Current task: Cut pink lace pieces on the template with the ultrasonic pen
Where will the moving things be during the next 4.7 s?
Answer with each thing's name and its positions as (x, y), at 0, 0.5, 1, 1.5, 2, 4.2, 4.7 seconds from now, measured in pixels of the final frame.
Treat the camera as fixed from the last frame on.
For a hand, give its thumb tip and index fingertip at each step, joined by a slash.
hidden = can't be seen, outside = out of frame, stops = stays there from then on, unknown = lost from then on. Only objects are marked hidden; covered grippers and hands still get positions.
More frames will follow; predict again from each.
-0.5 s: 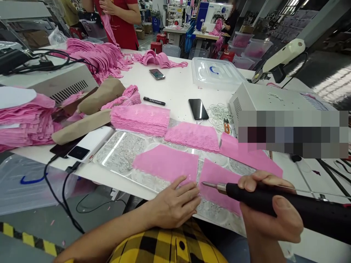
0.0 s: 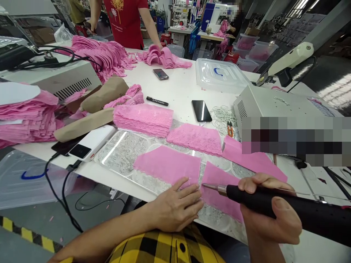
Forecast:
black ultrasonic pen: (291, 210) (291, 200) (289, 195) (316, 198) (310, 191) hidden hidden
layered pink lace panel: (167, 165) (167, 165) (167, 165) (167, 165) (167, 165) (167, 165) (169, 175)
layered pink lace panel: (222, 186) (222, 186) (222, 186) (222, 186) (222, 186) (219, 173) (180, 167)
left hand: (198, 215)/(203, 204) (198, 214)/(204, 204) (198, 214)/(204, 203) (196, 211)/(205, 203) (197, 210)/(205, 203) (260, 201)/(260, 199) (157, 155)/(156, 155)
right hand: (273, 198)/(264, 188) (275, 190)/(269, 180) (268, 182)/(264, 175) (295, 182)/(293, 176) (290, 177)/(287, 174) unknown

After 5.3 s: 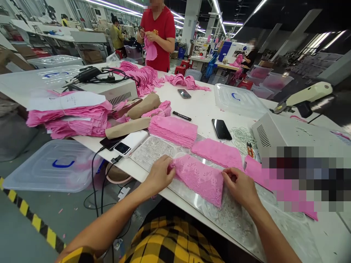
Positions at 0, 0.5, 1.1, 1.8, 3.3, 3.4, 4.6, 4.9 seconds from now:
layered pink lace panel: (199, 180) (195, 177) (194, 146) (175, 129) hidden hidden hidden hidden
layered pink lace panel: (200, 178) (196, 176) (195, 145) (176, 127) hidden hidden hidden hidden
sheer pink lace piece: hidden hidden hidden hidden (215, 149) (215, 148) (194, 173) (194, 173)
left hand: (172, 168)/(170, 172) (166, 175)/(171, 171) (171, 123)/(171, 126) (158, 126)/(159, 127) (204, 147)/(203, 143) (206, 146)/(205, 142) (197, 152)/(195, 152) (199, 151)/(197, 148)
right hand: (222, 172)/(222, 175) (212, 204)/(210, 195) (218, 137)/(219, 145) (202, 137)/(199, 137) (221, 158)/(220, 156) (217, 157)/(218, 152) (209, 157)/(208, 158) (211, 157)/(209, 159)

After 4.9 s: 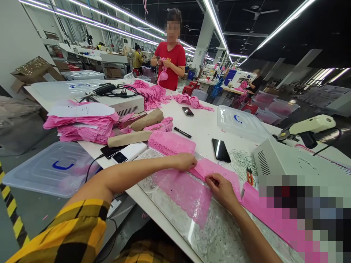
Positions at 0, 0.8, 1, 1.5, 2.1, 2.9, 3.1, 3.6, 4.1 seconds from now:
sheer pink lace piece: (213, 170) (211, 170) (223, 166) (259, 228) (258, 243) stops
plain pink fabric piece: hidden hidden hidden hidden (288, 219) (277, 209) (276, 208) (276, 208) (281, 211)
left hand: (196, 170)/(195, 167) (211, 174)/(202, 171) (237, 180)/(220, 176) (224, 218)/(223, 218) (251, 202)/(250, 199) (253, 203)/(253, 197) (252, 203)/(252, 198) (255, 204)/(252, 199) (257, 205)/(252, 201)
right hand: (207, 178)/(206, 180) (212, 159)/(211, 160) (233, 153)/(232, 154) (314, 260)/(310, 258) outside (275, 220)/(268, 216) (270, 218)/(265, 214) (272, 218)/(263, 215) (274, 216)/(265, 217)

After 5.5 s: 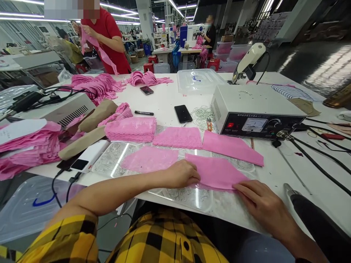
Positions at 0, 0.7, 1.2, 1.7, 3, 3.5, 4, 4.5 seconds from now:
plain pink fabric piece: (216, 172) (216, 172) (212, 169) (208, 169) (159, 166) (158, 164) (154, 156) (154, 156)
plain pink fabric piece: (217, 175) (217, 176) (213, 174) (216, 175) (216, 175) (216, 175) (211, 173) (210, 172)
left hand: (198, 182)/(196, 184) (195, 183)/(196, 186) (194, 178)/(196, 183) (192, 177)/(195, 182) (149, 160)/(141, 161) (140, 155)/(145, 155) (182, 180)/(189, 182) (197, 181)/(187, 175)
right hand: (239, 191)/(230, 186) (240, 192)/(230, 185) (217, 191)/(217, 178) (234, 171)/(229, 167) (178, 168)/(180, 171) (175, 151)/(175, 154) (220, 166)/(223, 171) (228, 171)/(226, 170)

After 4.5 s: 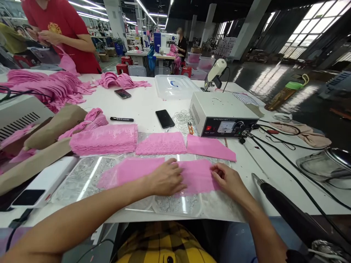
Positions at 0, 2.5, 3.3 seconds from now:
black ultrasonic pen: (290, 213) (320, 203) (314, 201)
left hand: (187, 187)/(177, 183) (210, 189)/(217, 178) (211, 189)/(217, 179)
right hand: (214, 172)/(211, 171) (326, 204)/(321, 197) (319, 203)/(314, 197)

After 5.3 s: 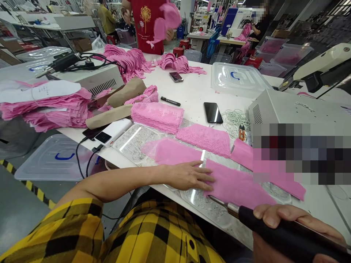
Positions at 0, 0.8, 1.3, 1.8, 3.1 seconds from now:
black ultrasonic pen: (291, 238) (284, 230) (278, 227) (267, 219) (250, 202)
left hand: (198, 186)/(210, 191) (198, 186)/(210, 194) (197, 182)/(213, 189) (177, 178)/(188, 172) (175, 178)/(184, 172)
right hand: (328, 255)/(300, 227) (296, 237)/(286, 217) (293, 234)/(284, 221) (288, 227)/(273, 208) (248, 198)/(245, 188)

